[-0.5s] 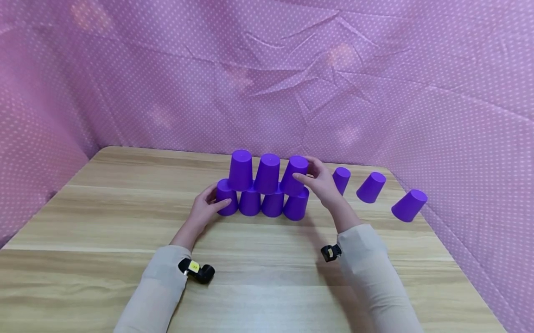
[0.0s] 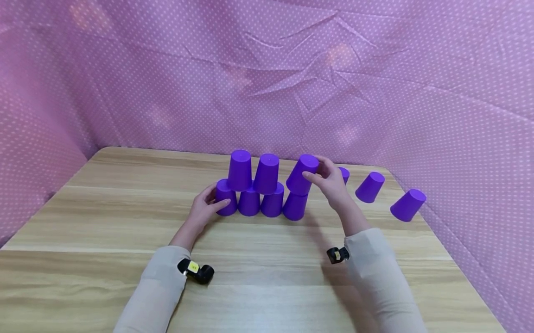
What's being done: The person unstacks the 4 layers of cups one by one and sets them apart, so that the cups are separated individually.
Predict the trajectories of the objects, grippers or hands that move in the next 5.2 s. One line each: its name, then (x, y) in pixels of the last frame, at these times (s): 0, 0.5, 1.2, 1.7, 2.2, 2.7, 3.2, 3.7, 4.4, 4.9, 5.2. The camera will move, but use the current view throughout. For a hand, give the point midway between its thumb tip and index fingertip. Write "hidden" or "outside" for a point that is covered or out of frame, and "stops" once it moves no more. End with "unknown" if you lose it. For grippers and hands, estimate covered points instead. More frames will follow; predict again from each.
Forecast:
purple plastic cup: (303, 175) (317, 169) (316, 163) (308, 166) (303, 172) (299, 172) (296, 173) (294, 170) (289, 167) stops
right hand: (304, 166) (319, 162) (318, 155) (310, 158) (305, 164) (301, 167) (299, 168) (303, 165) (306, 155) (301, 149) (295, 148)

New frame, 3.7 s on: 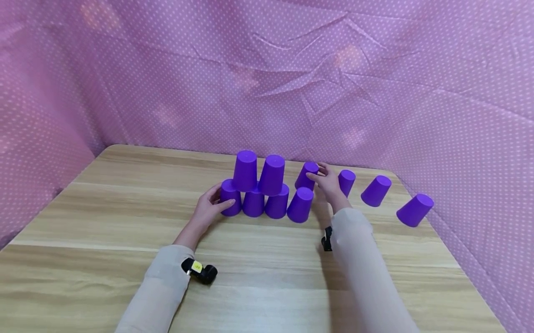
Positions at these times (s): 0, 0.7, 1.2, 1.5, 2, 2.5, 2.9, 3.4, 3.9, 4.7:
purple plastic cup: (272, 175) (272, 175) (272, 175) (272, 175) (272, 175) (272, 176) (272, 176) (272, 176) (280, 176) (320, 179)
right hand: (309, 168) (313, 157) (309, 152) (303, 151) (289, 155) (276, 162) (270, 165) (269, 166) (279, 167) (319, 171)

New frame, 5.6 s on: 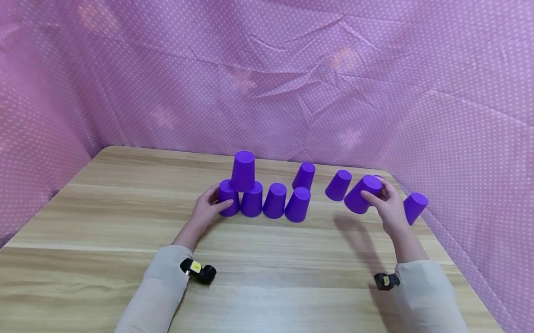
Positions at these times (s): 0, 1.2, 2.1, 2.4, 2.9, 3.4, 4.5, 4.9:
purple plastic cup: (363, 194) (388, 212) stops
right hand: (362, 184) (386, 202) (388, 204) (389, 201) (397, 187) (381, 169) (320, 157) (301, 159)

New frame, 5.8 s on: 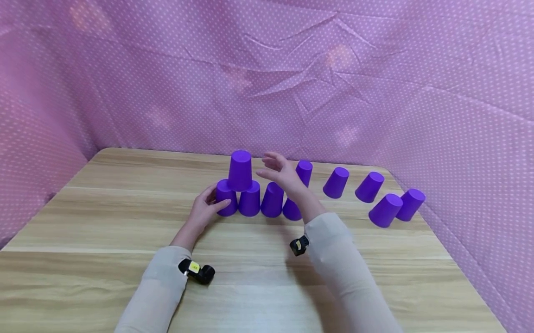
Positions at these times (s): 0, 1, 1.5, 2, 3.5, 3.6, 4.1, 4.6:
purple plastic cup: (240, 170) (240, 170) (240, 171) (251, 168) (332, 182) (338, 186) (357, 200) (380, 215)
right hand: (257, 162) (237, 163) (237, 163) (248, 162) (331, 177) (337, 180) (357, 193) (379, 209)

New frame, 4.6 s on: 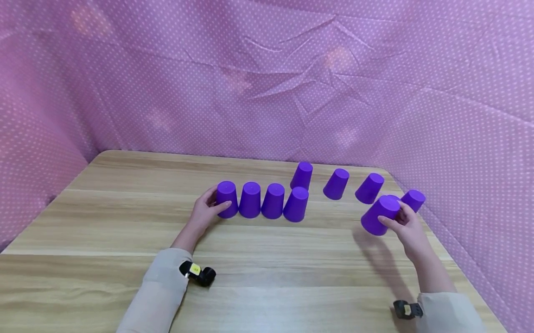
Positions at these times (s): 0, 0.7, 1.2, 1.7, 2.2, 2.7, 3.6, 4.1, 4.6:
purple plastic cup: (380, 216) (423, 228) (431, 230) stops
right hand: (379, 209) (418, 222) (430, 222) (428, 224) (425, 225) (435, 223) (435, 188) (395, 175) (344, 174)

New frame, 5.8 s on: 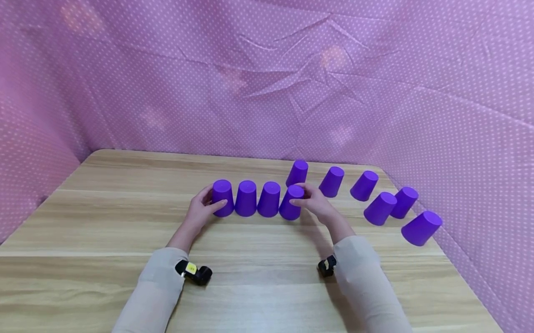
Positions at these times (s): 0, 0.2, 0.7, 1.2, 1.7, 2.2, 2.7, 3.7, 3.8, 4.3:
purple plastic cup: (291, 203) (291, 203) (299, 201) (324, 206) (357, 214) (378, 219) (395, 225) (404, 239) stops
right hand: (288, 195) (288, 195) (298, 193) (323, 197) (356, 205) (379, 210) (398, 218) (404, 229) stops

